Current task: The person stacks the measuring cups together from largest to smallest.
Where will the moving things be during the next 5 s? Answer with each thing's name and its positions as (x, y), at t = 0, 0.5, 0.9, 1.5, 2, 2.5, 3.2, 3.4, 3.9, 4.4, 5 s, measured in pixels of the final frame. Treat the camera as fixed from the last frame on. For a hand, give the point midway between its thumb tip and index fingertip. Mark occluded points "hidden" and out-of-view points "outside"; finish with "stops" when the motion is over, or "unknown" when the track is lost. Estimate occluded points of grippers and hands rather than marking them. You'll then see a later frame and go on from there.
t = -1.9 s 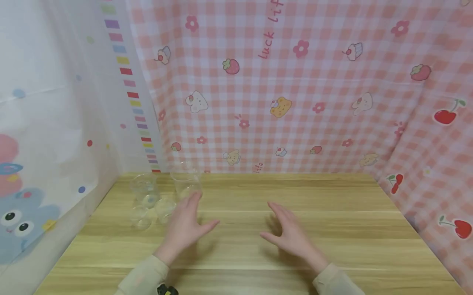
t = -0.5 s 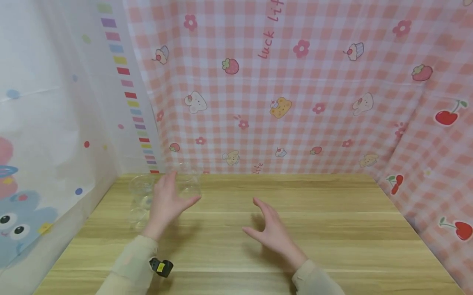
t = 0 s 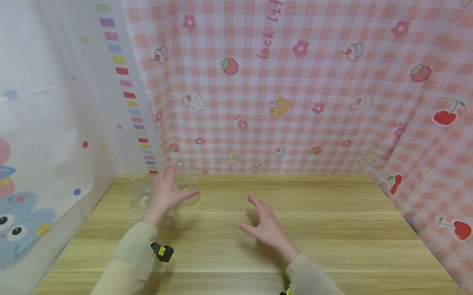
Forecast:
large clear measuring cup: (186, 183) (186, 183) (186, 183) (187, 184) (191, 185) (203, 189) (224, 198) (227, 201) (233, 204) (240, 204) (248, 205)
left hand: (189, 175) (190, 171) (190, 171) (187, 171) (191, 171) (200, 174) (221, 185) (224, 188) (231, 191) (239, 192) (246, 192)
right hand: (242, 206) (240, 203) (239, 205) (236, 204) (232, 203) (230, 201) (231, 198) (230, 198) (232, 198) (240, 198) (250, 199)

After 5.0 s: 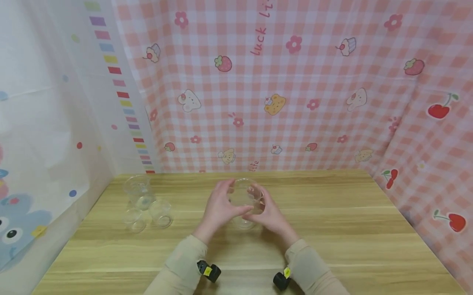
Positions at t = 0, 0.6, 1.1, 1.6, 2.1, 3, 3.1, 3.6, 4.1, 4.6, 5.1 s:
left hand: (242, 190) (245, 190) (246, 191) (245, 192) (245, 191) (236, 197) (235, 197) (230, 199) (221, 199) (206, 193) (190, 187)

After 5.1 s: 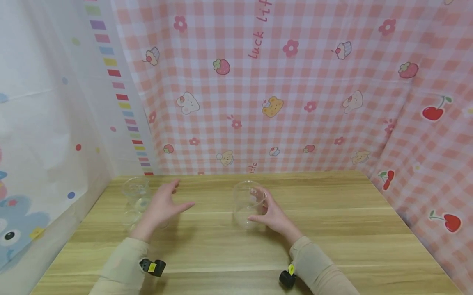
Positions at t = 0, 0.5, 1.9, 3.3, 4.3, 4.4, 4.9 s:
medium clear measuring cup: (137, 193) (137, 193) (137, 193) (140, 193) (142, 193) (142, 193) (148, 191)
left hand: (188, 188) (173, 184) (146, 175) (148, 181) (151, 182) (151, 182) (157, 179)

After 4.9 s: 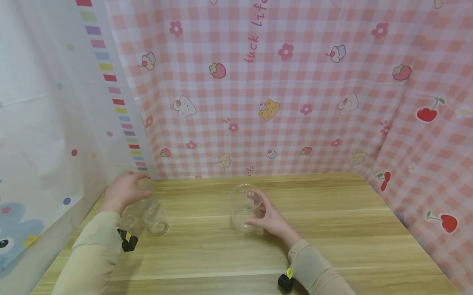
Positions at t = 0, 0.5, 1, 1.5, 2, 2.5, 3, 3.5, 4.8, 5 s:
medium clear measuring cup: (144, 195) (153, 192) (165, 190) (176, 192) (187, 192) (195, 191) (202, 185) (215, 183) (240, 184) (242, 186)
left hand: (154, 183) (161, 179) (172, 177) (184, 179) (194, 180) (201, 179) (207, 173) (220, 170) (244, 171) (246, 173)

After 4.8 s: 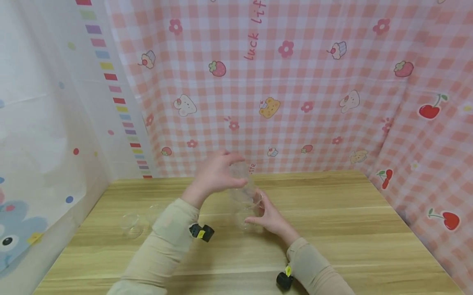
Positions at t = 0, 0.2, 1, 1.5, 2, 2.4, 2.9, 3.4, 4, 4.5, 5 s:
medium clear measuring cup: (240, 182) (243, 184) (246, 193) (247, 200) (249, 204) (249, 205) stops
left hand: (245, 169) (247, 171) (251, 180) (252, 187) (254, 191) stops

